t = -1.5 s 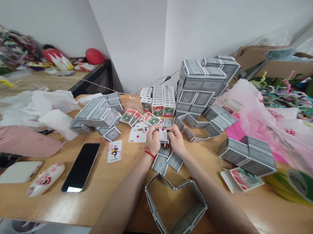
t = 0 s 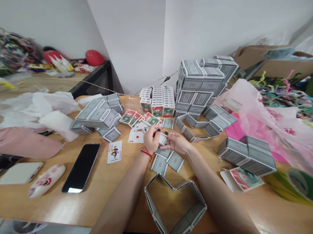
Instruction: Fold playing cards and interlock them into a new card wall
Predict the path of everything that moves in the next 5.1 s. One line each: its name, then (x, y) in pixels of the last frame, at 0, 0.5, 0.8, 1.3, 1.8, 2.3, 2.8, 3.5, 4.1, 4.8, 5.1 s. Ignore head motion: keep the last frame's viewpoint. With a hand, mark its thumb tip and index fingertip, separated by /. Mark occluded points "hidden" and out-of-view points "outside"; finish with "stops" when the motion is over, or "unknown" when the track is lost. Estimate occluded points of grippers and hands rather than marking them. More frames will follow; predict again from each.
folded red-heart playing card with grey back: (163, 138) (164, 134) (165, 131) (165, 132) (164, 133) (166, 133) (165, 131) (166, 131) stops
right hand: (166, 134)/(164, 138) (166, 133)/(163, 135) (170, 133)/(163, 131) (168, 133)/(163, 131) (168, 134)/(163, 131) (169, 133)/(164, 130) (169, 132)/(166, 132) (170, 132)/(166, 129) stops

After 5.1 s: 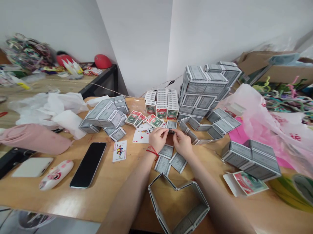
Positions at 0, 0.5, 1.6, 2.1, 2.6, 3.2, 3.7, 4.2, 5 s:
left hand: (167, 132)/(169, 131) (169, 132)/(170, 132) (168, 137)/(171, 131) (170, 133)/(169, 133) (166, 135)/(170, 131) (166, 132)/(167, 130) (161, 137)/(168, 130) (164, 135)/(168, 128) (162, 132)/(163, 124)

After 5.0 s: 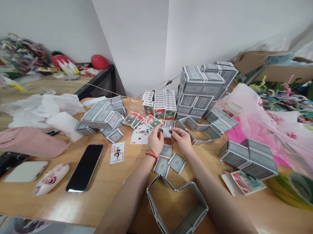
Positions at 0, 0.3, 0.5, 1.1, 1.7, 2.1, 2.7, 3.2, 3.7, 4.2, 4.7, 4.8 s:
folded red-heart playing card with grey back: (167, 132) (167, 133) (166, 136) (170, 135) (169, 136) (170, 137) (174, 135) (176, 132) (173, 132) stops
folded grey-backed playing card: hidden hidden (165, 135) (166, 133) (166, 137) (163, 131) (157, 126) (167, 129) (166, 131) (168, 132) stops
left hand: (161, 133)/(161, 125) (163, 134)/(163, 125) (163, 134)/(164, 126) (164, 135)/(167, 129) (163, 133)/(167, 129) (158, 130)/(159, 127) (150, 128)/(149, 126) (163, 134)/(162, 132) (168, 138)/(167, 138) (170, 138)/(168, 132) (172, 141)/(170, 126) (173, 141)/(170, 126)
right hand: (171, 132)/(171, 129) (171, 134)/(171, 134) (169, 136)/(169, 136) (172, 132)/(171, 134) (170, 133)/(168, 136) (172, 132)/(168, 135) (178, 130)/(168, 131) (181, 128)/(173, 128) (176, 129)/(172, 130) stops

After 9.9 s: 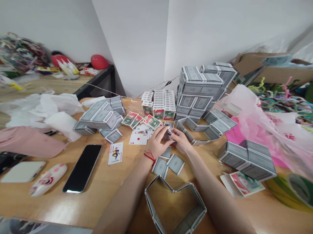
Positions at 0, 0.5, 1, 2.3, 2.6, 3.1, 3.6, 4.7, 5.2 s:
left hand: (173, 141)/(169, 127) (172, 141)/(169, 126) (163, 132)/(165, 126) (167, 134)/(164, 124) (170, 138)/(167, 126) (171, 140)/(169, 127) (171, 140)/(169, 126) (168, 138)/(170, 127) (168, 138)/(169, 126)
right hand: (170, 134)/(168, 131) (170, 134)/(170, 129) (167, 136)/(170, 127) (168, 134)/(172, 125) (172, 132)/(172, 125) (173, 131)/(172, 125) (174, 131)/(171, 125) (172, 132)/(170, 123) (172, 131)/(169, 125)

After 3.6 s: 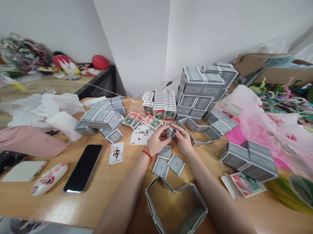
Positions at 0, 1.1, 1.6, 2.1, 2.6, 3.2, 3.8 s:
right hand: (175, 131)/(172, 125) (173, 132)/(171, 123) (173, 131)/(170, 126) (172, 131)/(168, 128) (171, 133)/(167, 132) (171, 133)/(167, 130) (170, 132)/(168, 134)

